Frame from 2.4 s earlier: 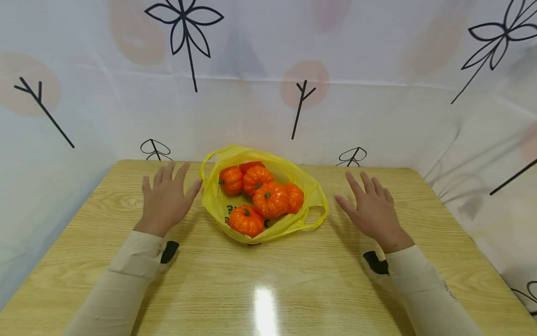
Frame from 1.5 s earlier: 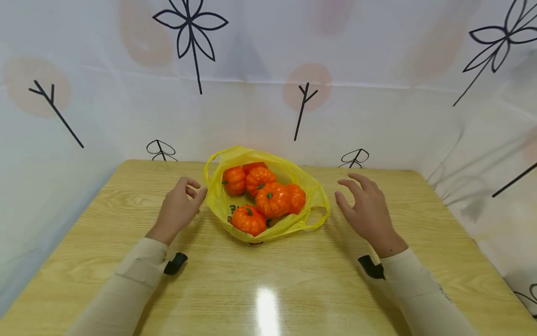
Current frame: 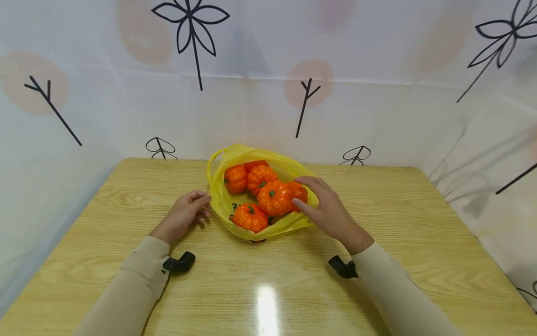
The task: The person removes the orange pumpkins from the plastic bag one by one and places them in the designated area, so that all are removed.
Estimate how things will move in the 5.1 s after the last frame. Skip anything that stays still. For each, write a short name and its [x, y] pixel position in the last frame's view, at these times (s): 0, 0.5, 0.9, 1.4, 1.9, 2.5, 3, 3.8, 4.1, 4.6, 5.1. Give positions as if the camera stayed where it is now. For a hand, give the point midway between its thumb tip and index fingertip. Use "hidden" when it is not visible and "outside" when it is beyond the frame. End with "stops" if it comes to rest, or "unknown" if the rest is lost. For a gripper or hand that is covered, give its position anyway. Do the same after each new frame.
small orange pumpkin: [275, 198] [275, 198] [275, 198] [276, 198] [277, 199] [282, 200] [290, 193] [306, 175] [312, 173] [320, 170] [327, 169]
right hand: [300, 191] [285, 193] [283, 197] [283, 198] [286, 199] [291, 199] [297, 193] [315, 175] [321, 172] [330, 168] [336, 166]

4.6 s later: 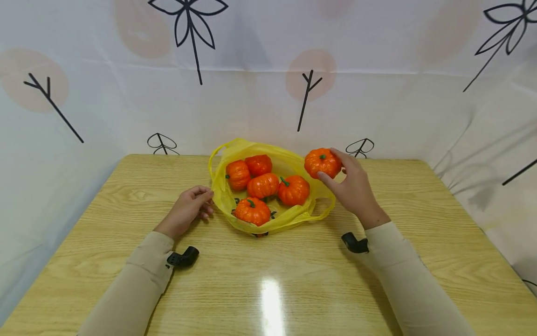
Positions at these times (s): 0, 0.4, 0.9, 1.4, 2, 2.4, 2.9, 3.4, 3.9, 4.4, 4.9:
small orange pumpkin: [322, 164] [329, 163] [335, 165] [342, 166] [351, 170] [351, 173] [350, 176] stops
right hand: [332, 162] [338, 160] [345, 161] [353, 160] [362, 163] [361, 167] [360, 170] [362, 172] [362, 173] [359, 163] [345, 161]

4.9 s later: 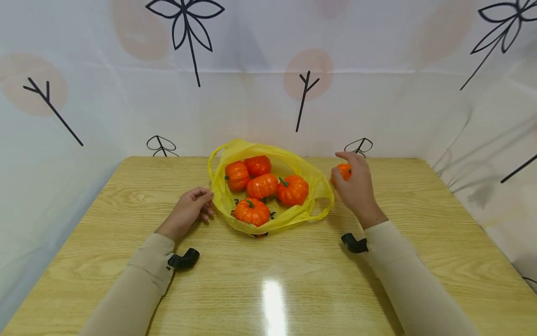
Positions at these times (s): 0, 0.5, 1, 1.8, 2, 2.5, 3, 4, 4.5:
right hand: [343, 161] [319, 171] [303, 184] [300, 191] [300, 192] [301, 194] [301, 194] [302, 190] [302, 188]

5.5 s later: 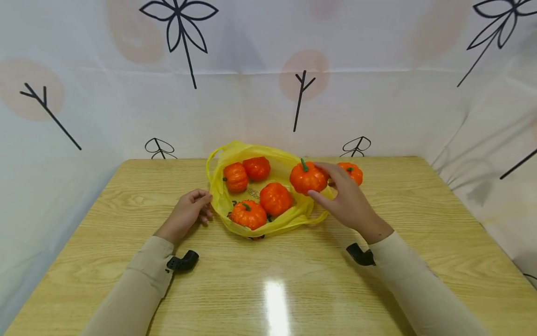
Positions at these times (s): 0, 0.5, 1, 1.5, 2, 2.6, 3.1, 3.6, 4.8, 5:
small orange pumpkin: [309, 178] [320, 173] [341, 161] [361, 156] [374, 159] [376, 163] [378, 166] [380, 169] [378, 177] [377, 177]
right hand: [319, 180] [334, 175] [353, 162] [373, 154] [387, 156] [388, 159] [390, 161] [392, 165] [390, 172] [390, 173]

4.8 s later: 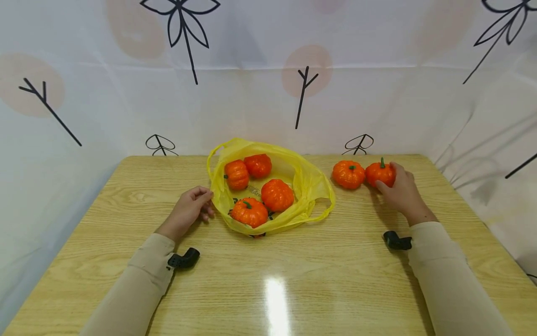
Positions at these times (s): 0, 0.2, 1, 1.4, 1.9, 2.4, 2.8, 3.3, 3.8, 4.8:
right hand: [393, 171] [393, 172] [393, 173] [399, 162] [365, 165] [339, 176] [323, 186] [306, 197] [296, 199] [281, 200]

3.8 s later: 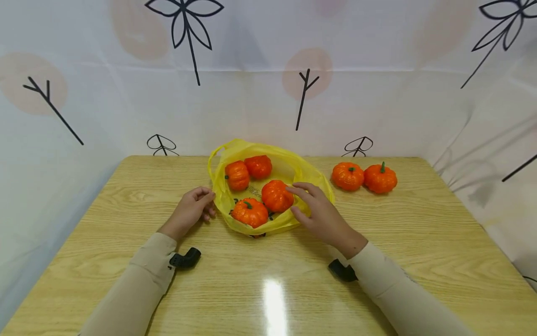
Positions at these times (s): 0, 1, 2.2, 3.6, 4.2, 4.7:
right hand: [296, 200] [281, 200] [287, 200] stops

